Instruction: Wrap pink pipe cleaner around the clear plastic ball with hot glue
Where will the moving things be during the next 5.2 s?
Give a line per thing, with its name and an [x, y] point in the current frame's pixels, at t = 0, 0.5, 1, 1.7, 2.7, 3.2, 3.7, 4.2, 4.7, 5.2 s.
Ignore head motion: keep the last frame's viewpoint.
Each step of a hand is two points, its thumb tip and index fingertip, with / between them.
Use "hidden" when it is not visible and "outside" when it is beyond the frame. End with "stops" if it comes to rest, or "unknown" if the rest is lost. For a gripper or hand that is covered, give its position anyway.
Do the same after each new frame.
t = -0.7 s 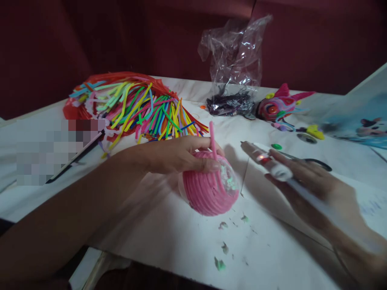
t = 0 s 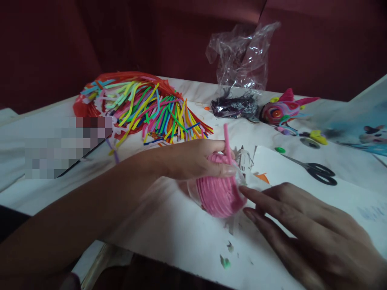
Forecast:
clear plastic ball wrapped in pink pipe cleaner: [219, 188] [217, 182] [243, 163] [252, 158] [242, 160] [245, 159] [243, 162] [238, 164] [239, 164] [234, 166]
left hand: [237, 171]/[234, 166] [235, 161]/[232, 159] [238, 139]/[232, 139] [259, 147]/[252, 141] [245, 145]/[236, 148] [246, 142]/[237, 145] [248, 144]/[236, 144] [248, 146]/[237, 144] [246, 146]/[235, 142] [240, 147]/[228, 144]
right hand: [263, 212]/[239, 193] [254, 201]/[240, 184] [249, 182]/[261, 141] [261, 176]/[261, 142] [259, 183]/[250, 157] [261, 178]/[251, 158] [260, 180]/[249, 165] [257, 184]/[247, 166] [257, 184]/[247, 167] [254, 185]/[244, 168]

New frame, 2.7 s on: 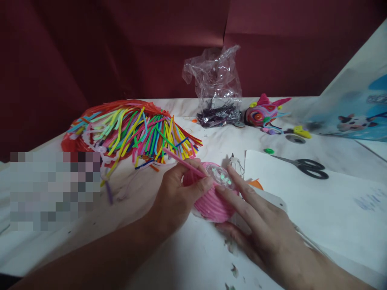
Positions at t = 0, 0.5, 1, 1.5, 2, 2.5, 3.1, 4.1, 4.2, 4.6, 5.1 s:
clear plastic ball wrapped in pink pipe cleaner: [212, 193] [215, 192] [213, 196] [209, 199] [209, 199] [207, 200] [201, 203] [204, 206] stops
left hand: [213, 178]/[206, 182] [214, 175]/[207, 177] [215, 177]/[206, 177] [214, 181]/[206, 177] [213, 180]/[204, 176] [210, 179]/[201, 175] [206, 185]/[208, 174] [212, 191]/[211, 180] [213, 191]/[212, 182] [213, 188]/[205, 187] [213, 187]/[204, 185]
right hand: [230, 217]/[220, 189] [230, 212]/[221, 189] [230, 214]/[220, 197] [227, 218]/[218, 199] [227, 219]/[218, 200] [224, 220]/[216, 201] [225, 223]/[212, 208] [233, 223]/[218, 208] [233, 223]/[219, 207] [232, 226]/[219, 210] [236, 225]/[220, 212]

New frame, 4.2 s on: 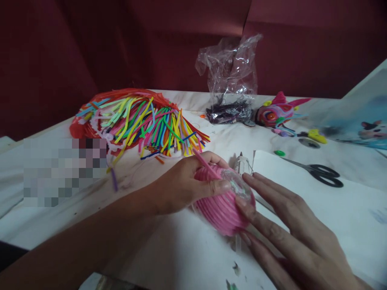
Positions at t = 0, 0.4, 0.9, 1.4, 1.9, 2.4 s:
left hand: [234, 186]/[231, 176] [235, 182]/[223, 181] [235, 182]/[222, 179] [230, 183]/[217, 182] [239, 180]/[231, 168] [245, 209]/[237, 180]
right hand: [256, 222]/[239, 204] [255, 225]/[240, 207] [259, 225]/[240, 209] [257, 224]/[238, 209] [265, 225]/[246, 213] [266, 227]/[247, 215]

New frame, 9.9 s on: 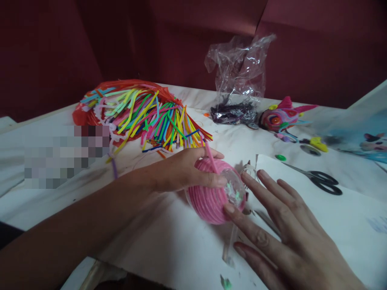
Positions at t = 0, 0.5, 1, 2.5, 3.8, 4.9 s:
left hand: [230, 182]/[228, 166] [230, 189]/[228, 173] [231, 189]/[224, 171] [237, 197]/[233, 175] [228, 199]/[225, 174] [230, 196]/[223, 173]
right hand: [247, 235]/[225, 207] [254, 235]/[229, 209] [244, 231]/[228, 203] [251, 237]/[226, 211] [255, 238]/[231, 211] [254, 245]/[231, 215]

